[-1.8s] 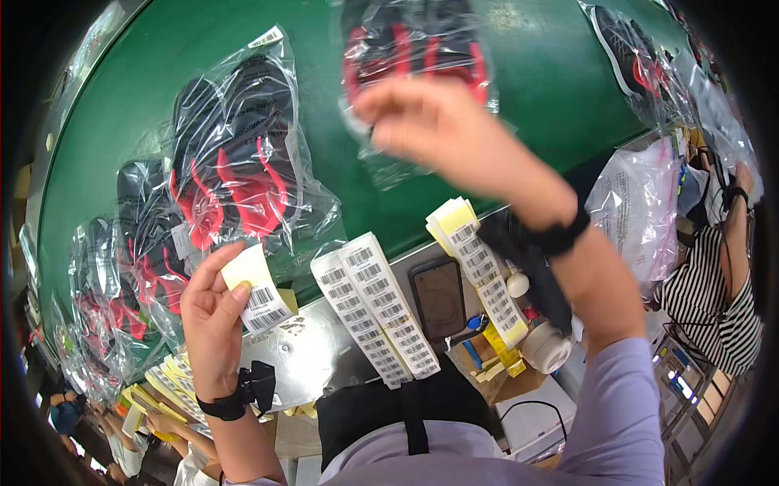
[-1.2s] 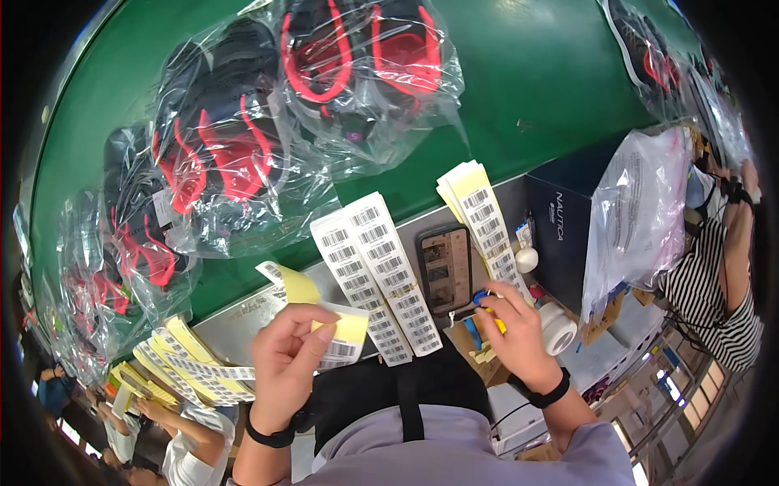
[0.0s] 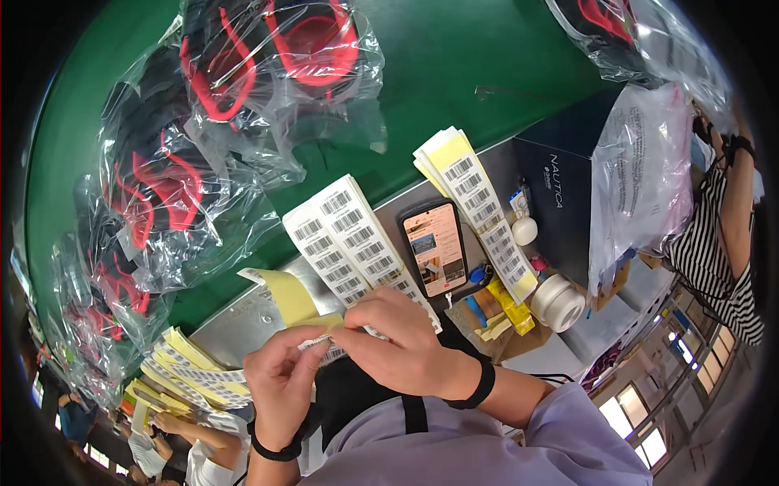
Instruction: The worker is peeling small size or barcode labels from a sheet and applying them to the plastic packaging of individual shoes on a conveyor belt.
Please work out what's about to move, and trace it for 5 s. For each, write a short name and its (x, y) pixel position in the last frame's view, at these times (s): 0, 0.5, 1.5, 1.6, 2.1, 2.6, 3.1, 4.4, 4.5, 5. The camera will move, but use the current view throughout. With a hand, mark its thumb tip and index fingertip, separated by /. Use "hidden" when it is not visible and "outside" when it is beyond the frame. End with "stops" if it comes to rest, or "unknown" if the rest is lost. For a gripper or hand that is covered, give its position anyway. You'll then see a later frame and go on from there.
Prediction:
yellow-backed barcode label strip: (320, 334) (314, 329) (297, 294) (297, 295) (307, 285) (322, 259) (327, 259) (346, 247) (348, 241) (347, 219)
bagged black and red shoes: (279, 67) (279, 67) (279, 67) (279, 67) (279, 67) (279, 67) (279, 67) (257, 100) (256, 95) (238, 89)
small white barcode sticker: hidden (309, 327) (310, 299) (354, 172) outside outside outside outside outside outside
left hand: (320, 344)/(318, 330) (312, 333)/(307, 317) (302, 311)/(288, 281) (300, 308)/(285, 280) (312, 297)/(304, 275) (327, 273)/(321, 251) (335, 273)/(328, 251) (354, 262)/(341, 234) (357, 262)/(342, 229) (344, 238)/(339, 213)
right hand: (348, 339)/(340, 331) (336, 325)/(330, 311) (354, 283)/(356, 277) (400, 167)/(401, 168) outside outside outside outside outside (384, 241)/(389, 236)

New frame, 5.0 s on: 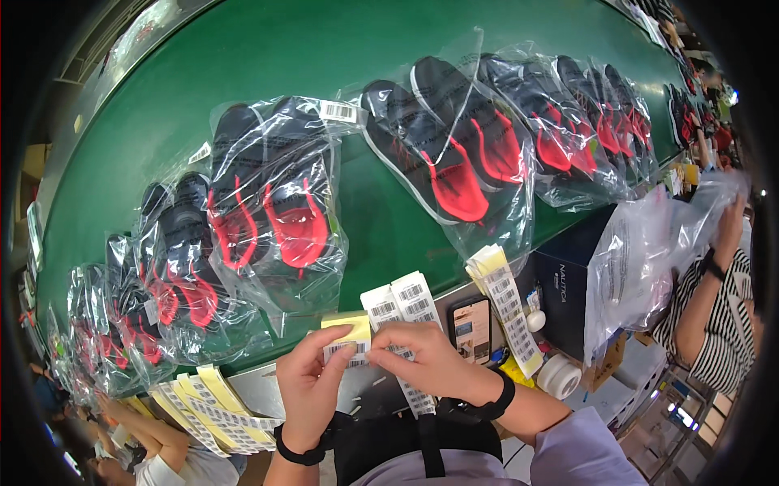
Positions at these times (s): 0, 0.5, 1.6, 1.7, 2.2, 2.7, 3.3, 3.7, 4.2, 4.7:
yellow-backed barcode label strip: (347, 339) (372, 348) (366, 313) (371, 299) (415, 280) (410, 262) (432, 268) (440, 291) (473, 231) (509, 239)
bagged black and red shoes: (448, 148) (448, 148) (434, 145) (411, 152) (407, 149) (411, 140) stops
bagged black and red shoes: (542, 124) (542, 124) (542, 124) (542, 124) (542, 124) (542, 124) (542, 124) (507, 128) (489, 129) (489, 129)
small white barcode sticker: (347, 350) (367, 348) hidden hidden outside (450, 14) (448, 32) stops
small white barcode sticker: hidden hidden hidden hidden hidden hidden hidden hidden (469, 242) (508, 240)
left hand: (343, 352)/(341, 333) (371, 353)/(368, 337) (371, 325)/(353, 288) (377, 314)/(359, 278) (419, 294)/(410, 259) (413, 274)/(408, 247) (440, 289)/(424, 249) (441, 310)/(426, 273) (466, 255)/(464, 234) (513, 245)/(513, 224)
right hand: (372, 359)/(377, 355) (393, 348)/(397, 340) (466, 153)/(499, 104) (446, 153)/(484, 104) (432, 55)/(447, 16) (469, 29)/(470, 25) (500, 48)/(502, 26) (516, 121)/(526, 106) (502, 218)/(499, 196) (523, 241)/(519, 220)

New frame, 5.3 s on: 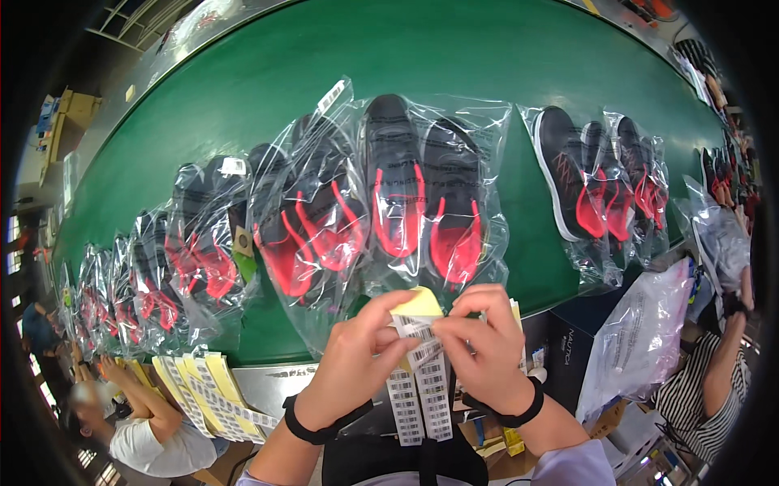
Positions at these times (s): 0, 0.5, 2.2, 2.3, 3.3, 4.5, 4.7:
yellow-backed barcode label strip: (417, 316) (397, 323) (379, 377) (376, 371) (356, 315) (462, 359) (455, 341)
bagged black and red shoes: (578, 180) (578, 180) (318, 215) (319, 215) (313, 211) stops
small white barcode sticker: (415, 324) (498, 103) (480, 112) stops
small white barcode sticker: hidden hidden hidden hidden (411, 304) (392, 90) (392, 90)
left hand: (411, 340)/(406, 297) (397, 334)/(390, 299) (369, 381)/(366, 356) (361, 370)/(356, 346) (360, 330)/(335, 287) (459, 376)/(459, 334) (449, 347)/(448, 321)
right hand: (441, 328)/(443, 324) (505, 105)/(508, 105) (335, 302)/(333, 277) (335, 305)/(332, 278) (428, 275)/(434, 277) (599, 166)/(603, 158) (613, 213)/(616, 205)

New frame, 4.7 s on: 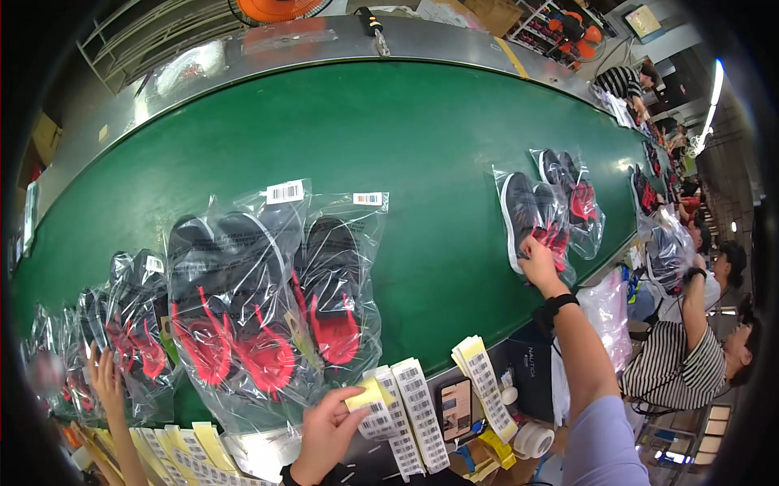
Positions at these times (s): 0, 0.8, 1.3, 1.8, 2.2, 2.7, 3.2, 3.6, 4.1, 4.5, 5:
yellow-backed barcode label strip: (370, 406) (413, 370) (422, 348) (405, 352) (415, 350) (434, 352) (438, 338) (443, 354) (444, 351) (442, 342) (446, 334)
bagged black and red shoes: (536, 225) (415, 256) (415, 256) (397, 259) stops
bagged black and red shoes: (572, 192) (572, 192) (572, 192) (572, 192) (572, 192) (561, 193) (479, 244) stops
small white barcode sticker: hidden (433, 362) (438, 349) (476, 184) (464, 199) stops
small white barcode sticker: hidden hidden hidden hidden hidden hidden hidden (466, 353) (455, 351) (448, 349) (561, 204)
left hand: (365, 412)/(360, 389) (408, 369)/(406, 357) (417, 367)/(410, 336) (404, 367)/(394, 336) (416, 364)/(407, 333) (440, 365)/(432, 336) (443, 350)/(438, 335) (446, 361)/(443, 350) (436, 359)/(433, 349) (440, 359)/(434, 335) (445, 345)/(431, 312)
right hand: (524, 260)/(526, 252) (431, 363)/(435, 357) (442, 351)/(451, 347) (472, 174)/(472, 179) (454, 196)/(456, 197) (558, 215)/(558, 214) (475, 322)/(470, 307) (468, 354)/(472, 347) (470, 351)/(472, 345) (469, 352)/(474, 341) (554, 218)/(556, 213)

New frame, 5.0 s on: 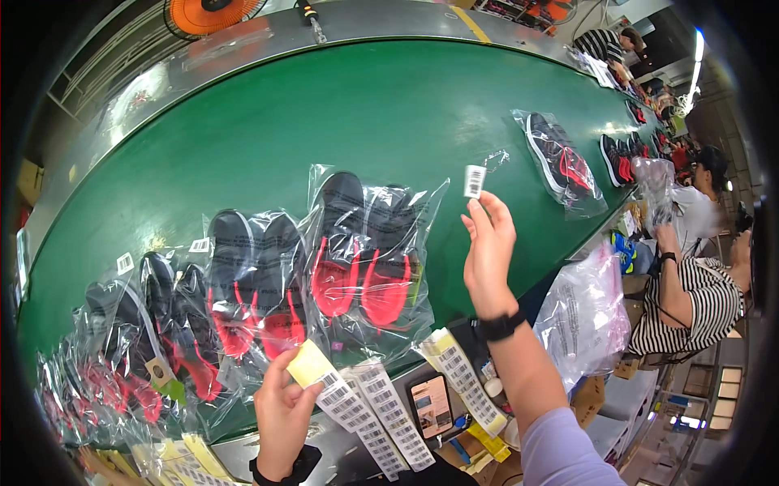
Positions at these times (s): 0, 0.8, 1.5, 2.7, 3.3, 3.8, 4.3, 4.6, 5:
yellow-backed barcode label strip: (318, 374) (333, 377) (410, 350) (286, 402) (301, 390) (306, 393) (305, 389) (301, 394) (313, 388)
bagged black and red shoes: (365, 255) (359, 262) (355, 260) (349, 232) stops
bagged black and red shoes: (560, 160) (560, 160) (560, 160) (295, 281) (262, 303) stops
small white barcode sticker: (475, 181) (449, 202) (372, 176) stops
left hand: (317, 388)/(297, 350) (332, 387)/(312, 354) (403, 351)/(400, 316) (260, 412)/(254, 400) (296, 400)/(288, 379) (304, 405)/(297, 386) (305, 400)/(298, 383) (303, 397)/(298, 382) (316, 394)/(309, 375)
right hand: (474, 201)/(480, 192) (463, 202)/(467, 202) (479, 185)/(481, 176) (292, 352)/(283, 344) (322, 400)/(328, 392) (320, 387)/(316, 376) (324, 382)/(311, 379) (316, 384)/(307, 376) (331, 380)/(322, 377)

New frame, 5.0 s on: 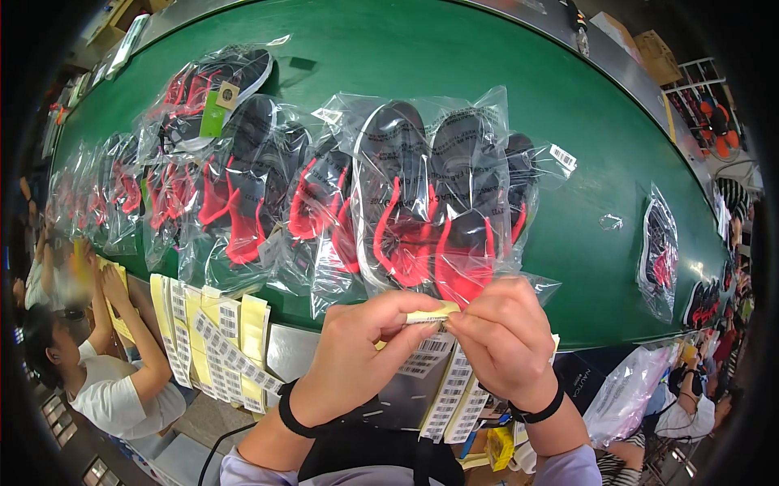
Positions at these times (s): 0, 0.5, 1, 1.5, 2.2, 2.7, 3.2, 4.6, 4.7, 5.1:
yellow-backed barcode label strip: (428, 323) (414, 304) (493, 204) (493, 220) (322, 289) (372, 296) (433, 304) (554, 311) (553, 317) (558, 310)
bagged black and red shoes: (432, 200) (432, 200) (446, 170) (452, 200) (473, 205) (434, 198) (616, 232) (653, 225) stops
small white barcode sticker: (428, 320) (559, 231) (528, 90) (547, 128) (567, 136) (567, 136) (615, 150) (649, 175) stops
left hand: (422, 331)/(429, 306) (413, 313)/(402, 265) (484, 216)/(473, 171) (492, 245)/(491, 213) (274, 305)/(275, 271) (246, 315)/(270, 298) (355, 335)/(379, 317) (548, 311)/(549, 290) (550, 311)/(552, 295) (536, 310)/(541, 294)
right hand: (455, 325)/(461, 317) (550, 218)/(563, 206) (509, 133)/(532, 100) (551, 122)/(551, 125) (500, 257)/(500, 243) (415, 331)/(422, 322) (613, 275)/(628, 248) (588, 270)/(589, 258) (586, 298)/(585, 289) (578, 322)/(587, 313)

